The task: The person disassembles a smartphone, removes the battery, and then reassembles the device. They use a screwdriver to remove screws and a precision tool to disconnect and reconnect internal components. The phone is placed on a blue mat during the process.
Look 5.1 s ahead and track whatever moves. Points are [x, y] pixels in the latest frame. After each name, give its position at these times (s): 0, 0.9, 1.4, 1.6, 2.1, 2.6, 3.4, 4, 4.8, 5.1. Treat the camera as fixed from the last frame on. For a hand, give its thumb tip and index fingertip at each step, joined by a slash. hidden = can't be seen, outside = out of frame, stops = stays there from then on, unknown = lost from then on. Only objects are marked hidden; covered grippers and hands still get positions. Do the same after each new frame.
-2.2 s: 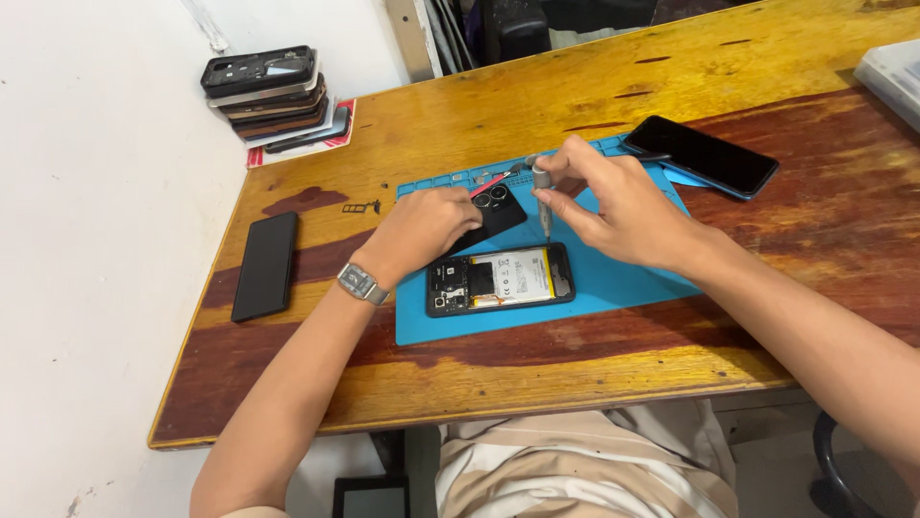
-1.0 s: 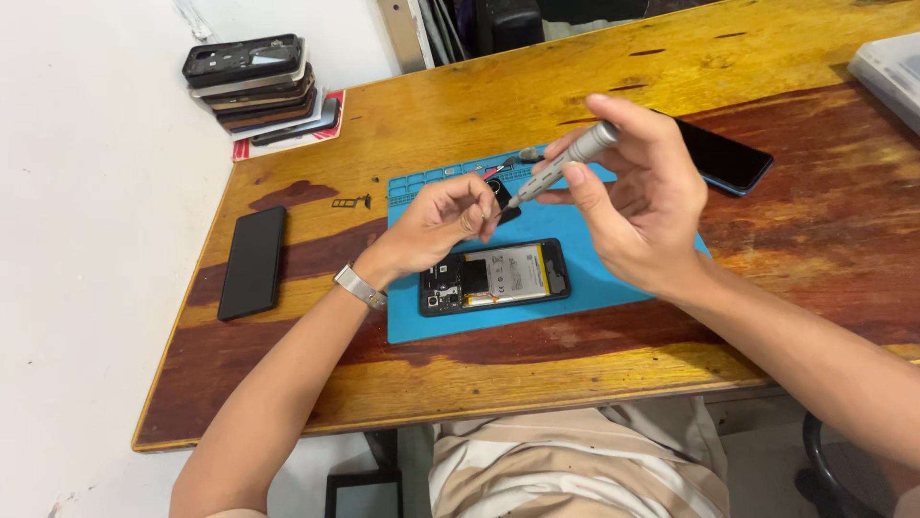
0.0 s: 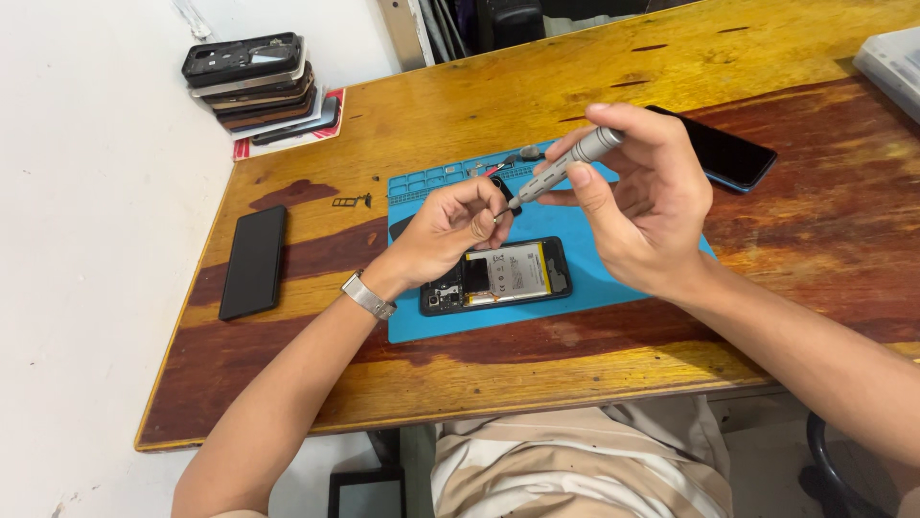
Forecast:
gray precision screwdriver: [561, 168] [549, 182] [555, 183] [553, 185] [551, 186] [554, 189] [539, 193] [546, 185] [551, 179] [551, 176]
left hand: [490, 215]/[495, 224] [510, 208]/[512, 217] [543, 252]/[556, 239] [543, 251]/[556, 239] [541, 250]/[554, 238] [503, 221]/[515, 206] [373, 173]/[381, 168] [403, 190]/[408, 184] [446, 184]/[439, 182] [487, 214]/[486, 213]
right hand: [576, 169]/[598, 121] [548, 198]/[576, 154] [551, 189]/[552, 151] [550, 192]/[550, 154] [547, 198]/[545, 164] [544, 199]/[562, 171] [542, 185]/[556, 172] [543, 184]/[565, 164] [545, 186]/[552, 142] [546, 185]/[547, 142]

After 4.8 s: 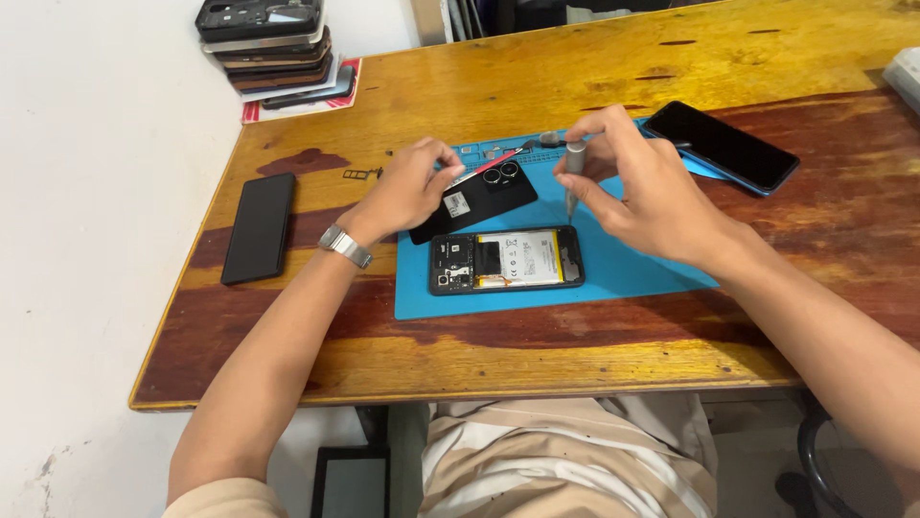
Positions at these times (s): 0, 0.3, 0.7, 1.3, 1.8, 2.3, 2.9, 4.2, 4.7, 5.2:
gray precision screwdriver: [572, 176] [573, 172] [575, 174] [597, 150] [603, 150] [601, 150] [595, 153] [581, 217] [579, 223] [583, 227]
left hand: [460, 173]/[452, 171] [500, 207]/[499, 205] [503, 212]/[508, 204] [526, 185]/[524, 206] [529, 185]/[533, 208] [530, 188]/[534, 211] [530, 190]/[533, 212] [549, 283]/[563, 277] [548, 281]/[564, 273] [544, 299]/[566, 266]
right hand: [565, 182]/[576, 137] [567, 181]/[572, 137] [568, 184]/[574, 138] [594, 152]/[646, 101] [598, 150]/[648, 111] [596, 150]/[647, 113] [588, 158]/[644, 114] [578, 239]/[584, 178] [577, 246]/[586, 197] [586, 243]/[595, 211]

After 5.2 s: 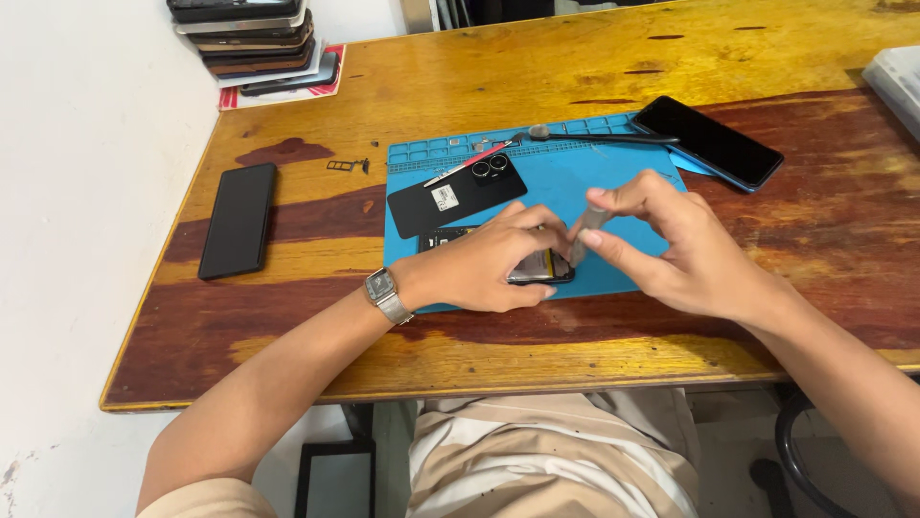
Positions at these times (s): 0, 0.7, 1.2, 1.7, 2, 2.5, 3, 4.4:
gray precision screwdriver: [588, 227] [593, 224] [614, 211] [623, 201] [637, 185] [601, 219] [608, 221] [590, 227]
left hand: [545, 299]/[568, 266] [541, 291]/[562, 274] [547, 299]/[564, 274] [537, 296]/[571, 270] [541, 283]/[558, 258] [550, 266]/[552, 241] [552, 264]/[555, 248] [539, 306]/[549, 259]
right hand: [592, 243]/[601, 211] [589, 233]/[613, 203] [610, 212]/[636, 173] [617, 196]/[642, 156] [622, 205]/[606, 177] [575, 260]/[573, 238] [578, 267]/[579, 238] [582, 237]/[594, 195]

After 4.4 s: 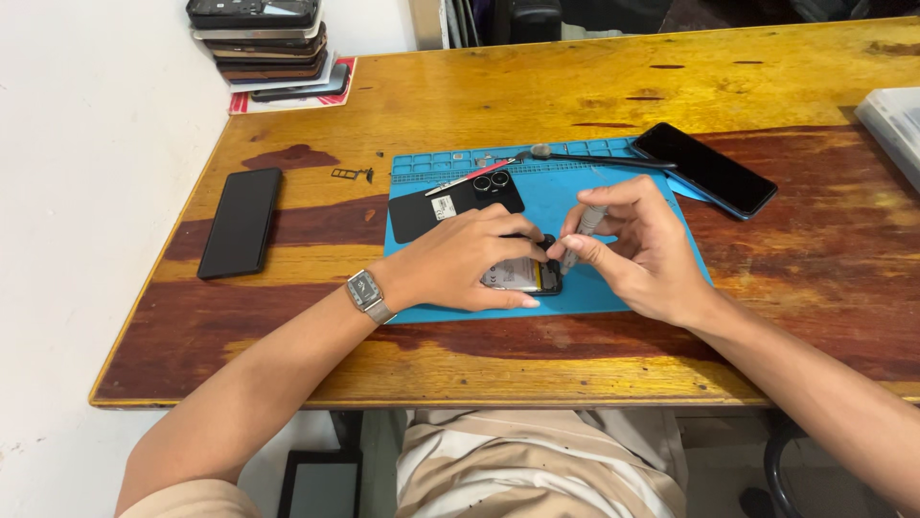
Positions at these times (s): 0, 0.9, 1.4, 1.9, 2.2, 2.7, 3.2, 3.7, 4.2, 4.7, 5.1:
gray precision screwdriver: [581, 235] [581, 234] [581, 234] [572, 247] [563, 246] [558, 242] [557, 241] [556, 241] [568, 240] [562, 242] [560, 244]
left hand: [530, 308]/[541, 264] [533, 311]/[546, 266] [539, 322]/[544, 288] [502, 238]/[495, 220] [426, 155]/[419, 154] [417, 162]/[406, 162] [418, 163]/[407, 163] [415, 160]/[402, 161] [409, 156]/[398, 158] [394, 158]/[398, 155] [409, 178]/[418, 173]
right hand: [573, 244]/[586, 204] [575, 244]/[587, 205] [574, 244]/[586, 202] [562, 272]/[549, 221] [568, 261]/[547, 219] [564, 257]/[550, 210] [563, 256]/[548, 209] [568, 256]/[548, 212] [572, 244]/[561, 209] [567, 264]/[553, 212] [568, 267]/[551, 217]

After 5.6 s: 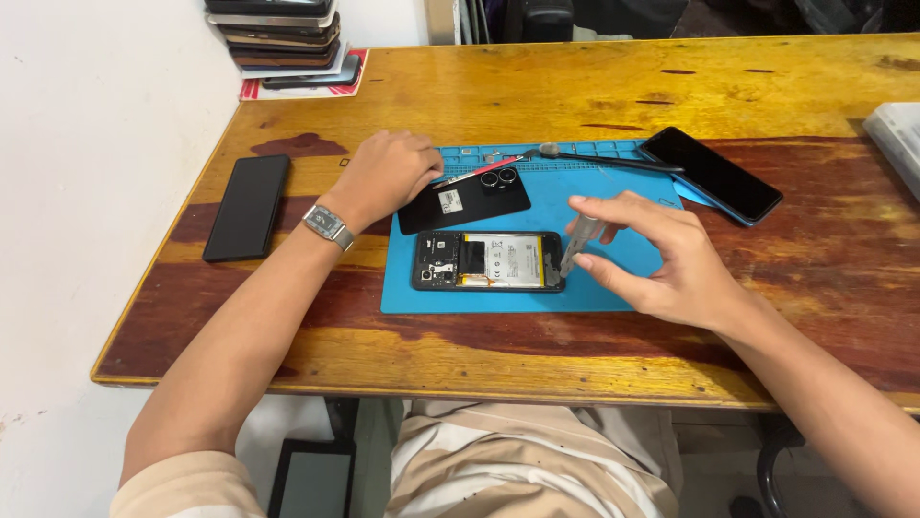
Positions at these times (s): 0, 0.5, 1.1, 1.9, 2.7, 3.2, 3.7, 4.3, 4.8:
gray precision screwdriver: [578, 240] [575, 245] [605, 218] [612, 211] [629, 221] [628, 222] [612, 222] [608, 223] [579, 231]
left hand: [436, 174]/[430, 172] [494, 213]/[486, 207] [536, 251]/[534, 245] [546, 261]/[543, 247] [537, 250]/[537, 245] [539, 249]/[538, 245] [542, 252]/[542, 249] [545, 253]/[549, 248] [542, 285]/[551, 285]
right hand: [583, 265]/[571, 204] [580, 262]/[571, 207] [607, 234]/[637, 179] [612, 225]/[646, 177] [622, 232]/[678, 192] [619, 233]/[673, 192] [609, 236]/[658, 197] [605, 235]/[644, 187] [580, 247]/[584, 183]

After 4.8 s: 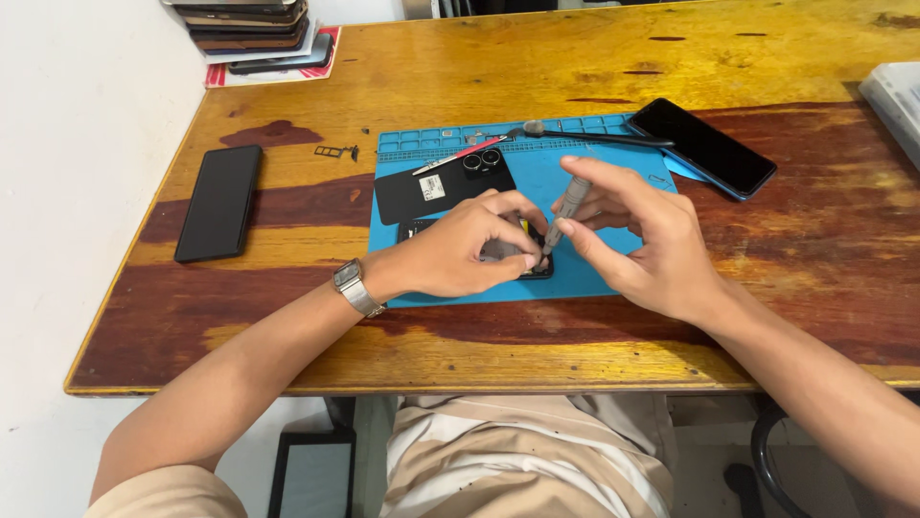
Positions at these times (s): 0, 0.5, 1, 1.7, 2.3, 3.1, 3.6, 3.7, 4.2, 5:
gray precision screwdriver: [565, 211] [566, 214] [582, 196] [593, 197] [608, 188] [628, 195] [628, 194] [625, 194] [609, 180] [563, 198]
left hand: [530, 269]/[540, 269] [521, 271]/[529, 261] [535, 264]/[539, 257] [533, 256]/[525, 247] [521, 209]/[527, 209] [522, 189]/[533, 210] [524, 200]/[529, 221] [524, 200]/[531, 221] [535, 210]/[540, 215] [539, 241]/[526, 259]
right hand: [567, 229]/[569, 160] [571, 231]/[564, 166] [583, 215]/[588, 146] [590, 216]/[608, 147] [599, 205]/[632, 137] [619, 204]/[687, 173] [614, 204]/[685, 174] [613, 203]/[681, 171] [599, 196]/[659, 149] [563, 212]/[579, 156]

